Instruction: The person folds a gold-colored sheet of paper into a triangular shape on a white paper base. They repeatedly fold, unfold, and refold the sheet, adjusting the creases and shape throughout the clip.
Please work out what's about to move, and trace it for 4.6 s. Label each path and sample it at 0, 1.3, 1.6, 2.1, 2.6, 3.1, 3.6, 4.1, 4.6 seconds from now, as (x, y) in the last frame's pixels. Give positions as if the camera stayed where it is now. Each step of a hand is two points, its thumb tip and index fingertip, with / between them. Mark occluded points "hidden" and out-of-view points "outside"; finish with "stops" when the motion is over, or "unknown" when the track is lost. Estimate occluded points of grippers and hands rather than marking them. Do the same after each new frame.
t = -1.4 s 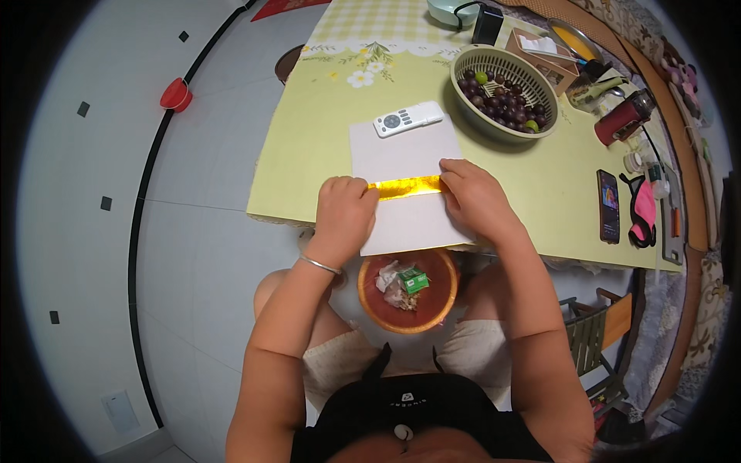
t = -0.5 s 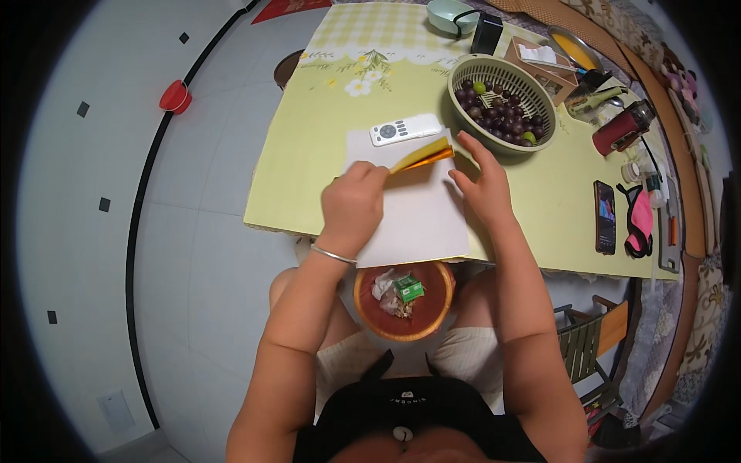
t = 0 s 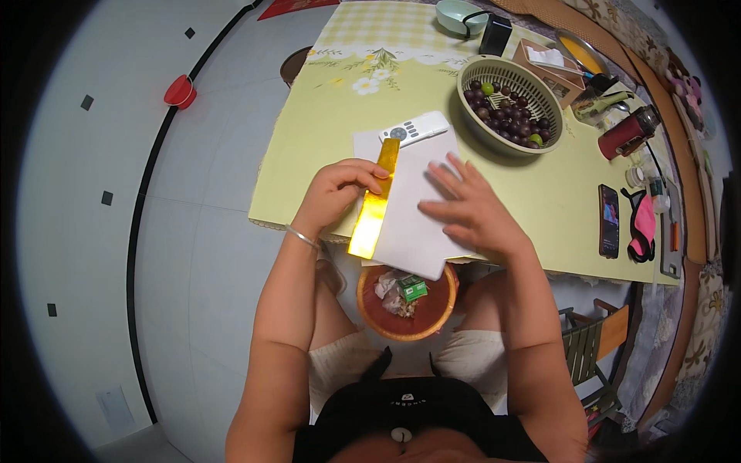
gold foil paper sheet with white back: (375, 201) (413, 205) (409, 201) (412, 190) (415, 187) (411, 186) (413, 190) (412, 192) (407, 190)
left hand: (355, 192)/(375, 190) (371, 236)/(370, 231) (364, 209)/(362, 200) (418, 245)/(412, 199) (424, 250)/(408, 190) (424, 252)/(414, 195) (393, 246)/(376, 185) (394, 226)/(398, 209) (410, 227)/(408, 211)
right hand: (451, 226)/(425, 199) (452, 230)/(453, 224) (450, 187)/(455, 188) (438, 175)/(448, 175) (443, 168)/(452, 169) (429, 192)/(433, 156) (445, 226)/(461, 179) (463, 217)/(462, 200) (453, 220)/(451, 209)

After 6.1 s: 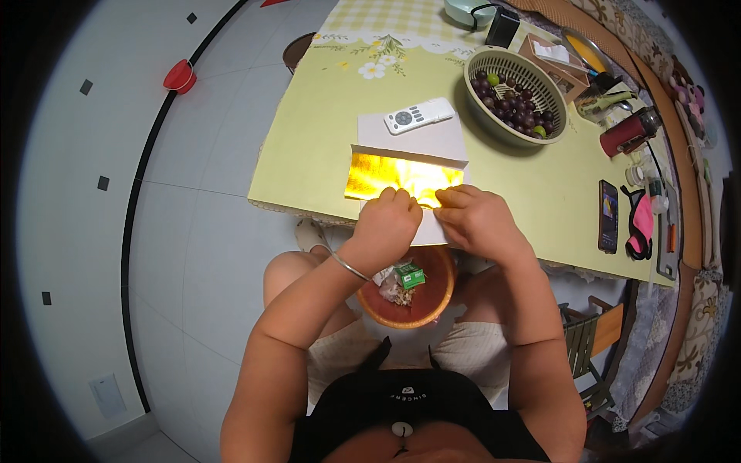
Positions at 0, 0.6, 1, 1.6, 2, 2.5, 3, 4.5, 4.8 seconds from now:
gold foil paper sheet with white back: (408, 175) (408, 174) (409, 173) (409, 170) (410, 171) (410, 175) (402, 191) (406, 183) (398, 186)
left hand: (410, 219)/(410, 208) (424, 217)/(418, 213) (417, 213)/(413, 212) (418, 200)/(407, 203) (416, 197)/(407, 201) (393, 205)/(396, 196) (365, 216)/(375, 209) (387, 183)/(394, 161) (382, 204)/(381, 200)
right hand: (448, 220)/(451, 219) (456, 209)/(460, 203) (446, 215)/(447, 209) (443, 201)/(447, 169) (412, 249)/(428, 187) (412, 256)/(411, 195) (432, 225)/(426, 206) (408, 211)/(400, 185) (407, 211)/(399, 186)

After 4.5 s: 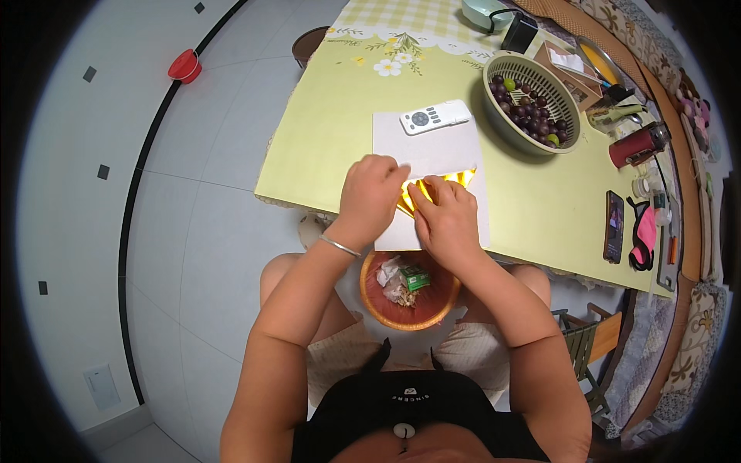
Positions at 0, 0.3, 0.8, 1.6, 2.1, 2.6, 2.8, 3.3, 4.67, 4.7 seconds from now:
gold foil paper sheet with white back: (419, 186) (411, 188) (422, 196) (429, 197) (426, 196) (424, 198) (426, 209) (422, 223) (421, 160) (421, 162)
left hand: (400, 185)/(409, 163) (394, 206)/(393, 202) (394, 188)/(400, 159) (429, 260)/(422, 194) (408, 274)/(435, 215) (405, 242)/(405, 193) (393, 225)/(400, 200) (392, 230)/(400, 207) (368, 172)/(370, 166) (368, 173)/(371, 168)
right hand: (419, 214)/(413, 188) (419, 214)/(412, 189) (450, 184)/(441, 149) (447, 200)/(448, 164) (436, 224)/(441, 165) (445, 224)/(444, 172) (454, 230)/(451, 184) (452, 235)/(450, 204) (470, 171)/(462, 165) (469, 172)/(461, 168)

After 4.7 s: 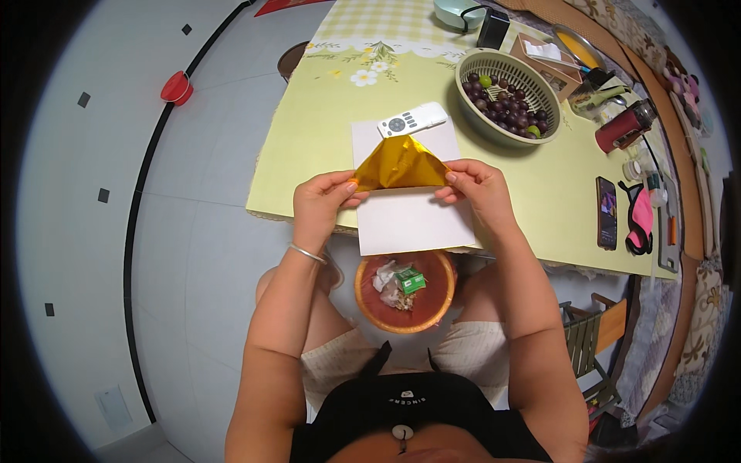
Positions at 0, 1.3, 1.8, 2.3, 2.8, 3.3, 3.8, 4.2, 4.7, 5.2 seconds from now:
gold foil paper sheet with white back: (401, 166) (404, 191) (404, 192) (403, 193) (404, 196) (399, 193) (401, 193) (401, 195) (405, 170) (415, 155)
left hand: (351, 181)/(353, 176) (366, 201)/(363, 192) (391, 214)/(367, 186) (354, 205)/(361, 188) (388, 207)/(382, 178) (414, 235)/(390, 175) (367, 201)/(359, 183) (361, 198)/(350, 192) (352, 170)/(361, 167) (366, 175)/(367, 182)
right hand: (448, 171)/(442, 168) (445, 191)/(447, 181) (426, 208)/(443, 182) (443, 205)/(445, 180) (426, 192)/(431, 177) (402, 216)/(401, 177) (432, 192)/(433, 164) (443, 190)/(431, 166) (443, 174)/(440, 173) (463, 162)/(456, 165)

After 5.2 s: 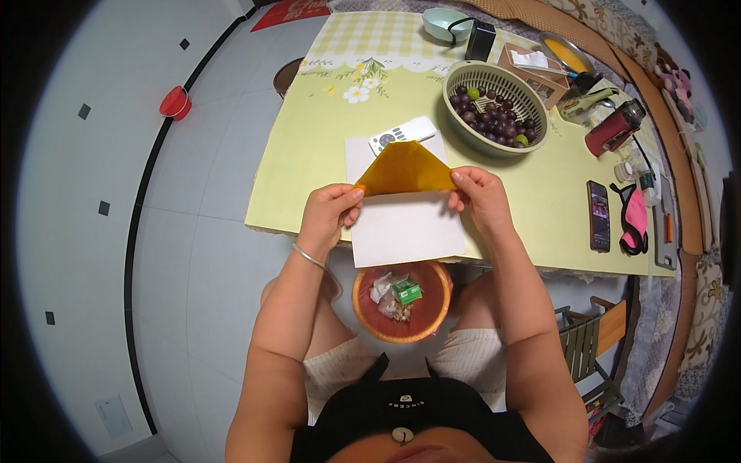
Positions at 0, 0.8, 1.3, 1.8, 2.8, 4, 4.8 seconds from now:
gold foil paper sheet with white back: (405, 169) (407, 180) (548, 104) (558, 147) (545, 156) (543, 165) (543, 165)
left hand: (359, 190)/(360, 196) (365, 201)/(363, 203) (356, 192)/(361, 191) (361, 200)/(364, 197) (373, 224)/(365, 207) (377, 220)/(374, 218) (355, 200)/(348, 176)
right hand: (452, 174)/(446, 177) (452, 185)/(449, 188) (559, 155)/(555, 153) (562, 168)/(563, 168) (534, 167)/(534, 176) (450, 212)/(453, 212) (440, 183)/(452, 154)

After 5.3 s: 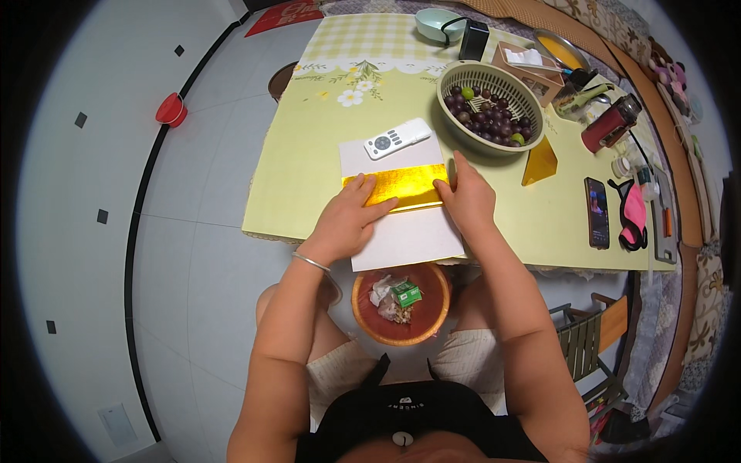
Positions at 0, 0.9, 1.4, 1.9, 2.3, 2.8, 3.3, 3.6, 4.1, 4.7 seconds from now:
gold foil paper sheet with white back: (399, 188) (394, 194) (394, 194) (394, 193) (395, 195) (395, 201) (397, 207) (398, 206) (402, 205) (391, 207)
left hand: (383, 230)/(392, 199) (346, 198)/(339, 172) (347, 191)/(340, 180) (344, 186)/(342, 179) (342, 183)/(342, 180) (345, 197)/(347, 201) (350, 214)/(341, 218) (349, 216)/(340, 219) (372, 219)/(391, 209) (382, 262)/(360, 208)
right hand: (442, 185)/(455, 156) (449, 186)/(447, 167) (436, 190)/(445, 165) (438, 189)/(448, 164) (440, 186)/(444, 167) (446, 181)/(447, 190) (444, 196)/(450, 206) (442, 199)/(451, 209) (436, 196)/(437, 176) (411, 259)/(420, 199)

